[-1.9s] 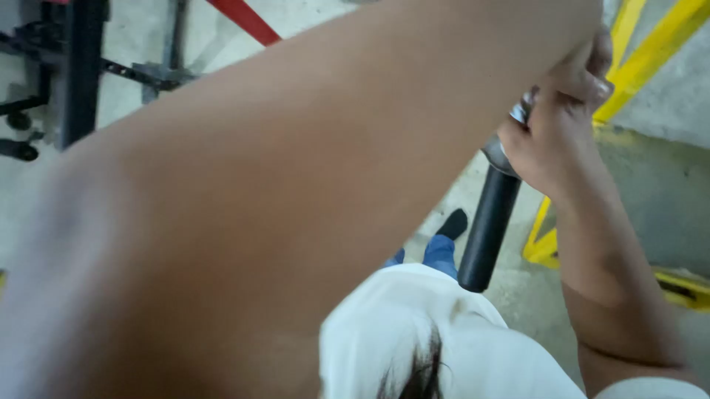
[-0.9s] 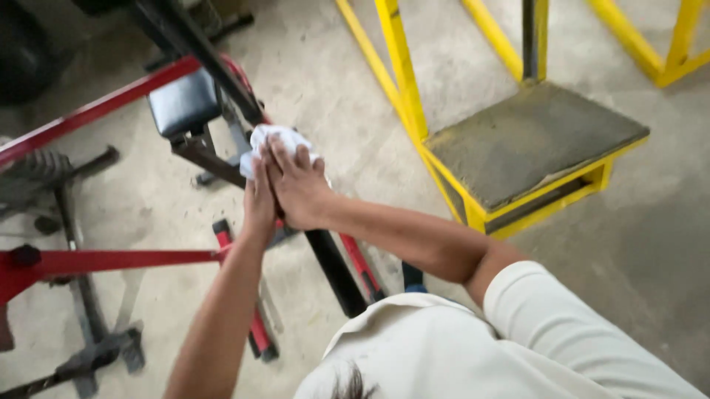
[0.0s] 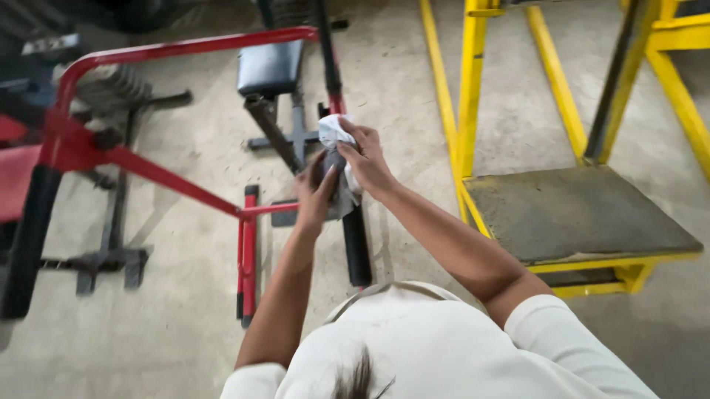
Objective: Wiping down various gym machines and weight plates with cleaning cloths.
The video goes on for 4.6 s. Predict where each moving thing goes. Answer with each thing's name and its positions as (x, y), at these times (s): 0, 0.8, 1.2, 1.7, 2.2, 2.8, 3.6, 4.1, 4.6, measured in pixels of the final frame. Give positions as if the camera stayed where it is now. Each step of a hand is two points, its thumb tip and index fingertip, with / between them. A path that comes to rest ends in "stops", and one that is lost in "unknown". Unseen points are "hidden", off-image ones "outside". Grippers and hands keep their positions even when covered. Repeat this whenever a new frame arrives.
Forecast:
white and blue cloth: (336, 135) (349, 223) (348, 212) (343, 149) (364, 235) (231, 318) (20, 325) (31, 270) (17, 266)
grey-purple cloth: (335, 183) (331, 212) (328, 227) (321, 155) (348, 248) (246, 347) (78, 347) (68, 231) (63, 252)
left hand: (330, 169)/(319, 153) (327, 255)/(352, 237) (329, 231)/(352, 218) (335, 171)/(341, 159) (362, 256)/(353, 229) (224, 348)/(247, 325) (22, 323)/(38, 290) (60, 259)/(79, 227) (58, 271)/(78, 236)
right hand: (340, 146)/(341, 119) (360, 255)/(344, 237) (355, 247)/(338, 225) (339, 187)/(349, 138) (367, 276)/(355, 232) (244, 350)/(227, 318) (58, 334)/(5, 337) (62, 268)/(13, 287) (40, 285)/outside

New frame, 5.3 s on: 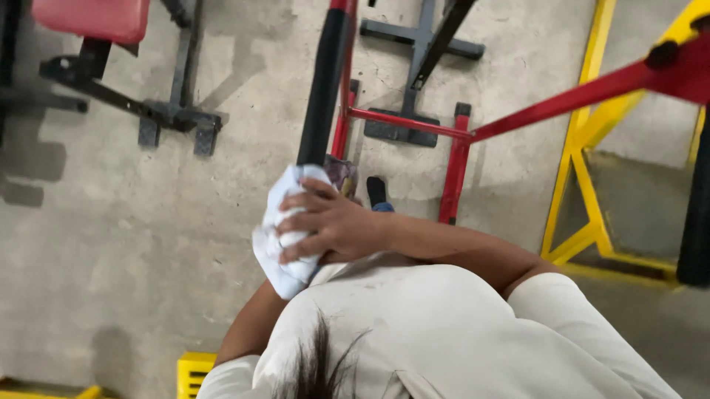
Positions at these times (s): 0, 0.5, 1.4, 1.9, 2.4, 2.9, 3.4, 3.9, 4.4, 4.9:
white and blue cloth: (291, 229) (535, 78) outside outside outside outside outside outside outside (560, 124)
grey-purple cloth: (341, 177) (406, 177) outside outside outside outside outside outside outside (495, 128)
left hand: (277, 210)/(290, 191) (372, 143)/(419, 157) outside outside outside outside outside outside outside (486, 157)/(525, 112)
right hand: (309, 260)/(282, 259) (595, 81)/(554, 47) outside outside outside outside outside outside (692, 16)/outside (570, 141)/(572, 110)

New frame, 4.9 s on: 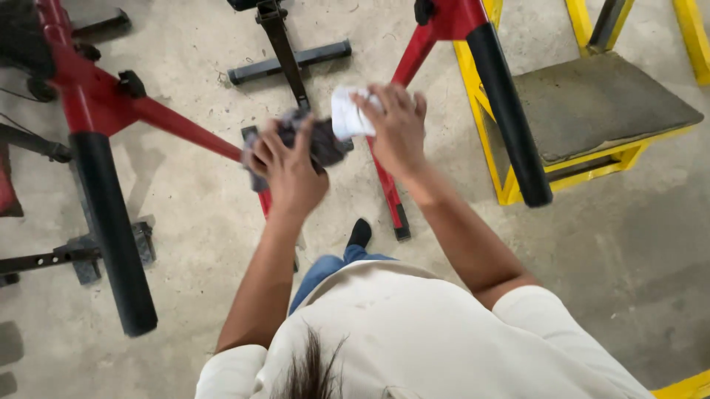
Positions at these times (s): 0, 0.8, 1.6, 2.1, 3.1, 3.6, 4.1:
white and blue cloth: (355, 112) (406, 321) outside outside outside outside outside
grey-purple cloth: (300, 144) (373, 342) outside (662, 319) outside outside outside
left hand: (313, 171)/(313, 119) (383, 339)/(372, 302) (610, 382)/(632, 398) (679, 309)/(683, 322) outside outside outside
right hand: (377, 120)/(353, 96) (410, 331)/(406, 312) outside outside outside outside outside

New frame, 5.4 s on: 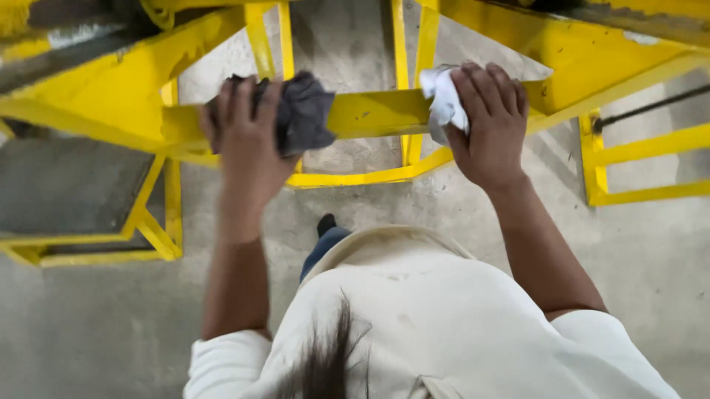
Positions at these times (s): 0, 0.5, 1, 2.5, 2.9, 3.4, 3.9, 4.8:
white and blue cloth: (446, 100) (428, 101) (257, 127) (411, 119) (305, 120) (424, 151) (563, 166) (668, 193)
grey-purple cloth: (283, 113) (351, 182) (257, 171) (289, 117) (217, 112) (366, 163) (424, 150) (612, 131)
left hand: (303, 147)/(287, 80) (332, 176)/(339, 155) (224, 146)/(245, 119) (317, 135)/(281, 102) (242, 143)/(233, 104) (359, 187)/(386, 153) (423, 134)/(428, 130) (624, 137)/(612, 128)
right hand: (434, 125)/(442, 77) (421, 101)/(419, 80) (252, 155)/(218, 101) (398, 135)/(389, 108) (283, 155)/(264, 137) (409, 193)/(396, 174) (567, 180)/(583, 156) (671, 196)/(676, 173)

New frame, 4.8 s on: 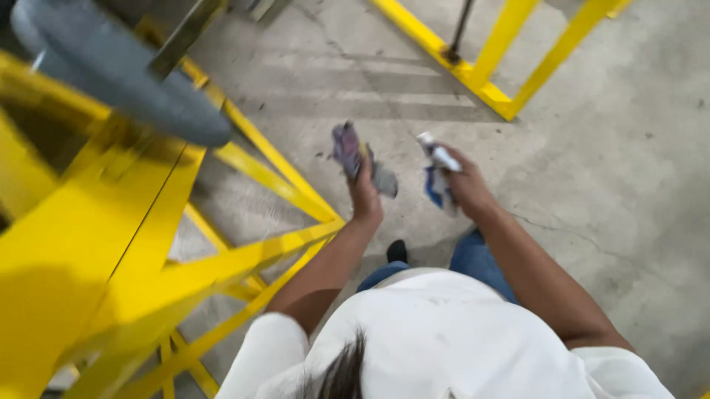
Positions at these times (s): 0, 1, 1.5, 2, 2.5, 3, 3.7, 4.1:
white and blue cloth: (439, 172) outside outside outside outside outside outside outside
grey-purple cloth: (357, 158) outside outside outside outside outside outside outside
left hand: (365, 159)/(361, 150) outside outside outside outside outside outside outside
right hand: (442, 174)/(433, 150) outside outside outside outside outside outside outside

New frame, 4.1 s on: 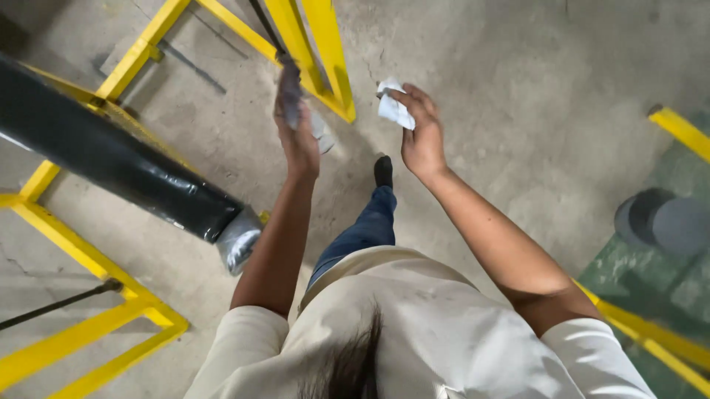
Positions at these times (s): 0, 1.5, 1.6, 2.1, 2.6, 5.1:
white and blue cloth: (394, 105) outside outside outside hidden hidden
grey-purple cloth: (297, 102) outside outside outside outside outside
left hand: (304, 106)/(293, 90) outside outside outside outside outside
right hand: (409, 122)/(393, 94) outside outside outside outside unknown

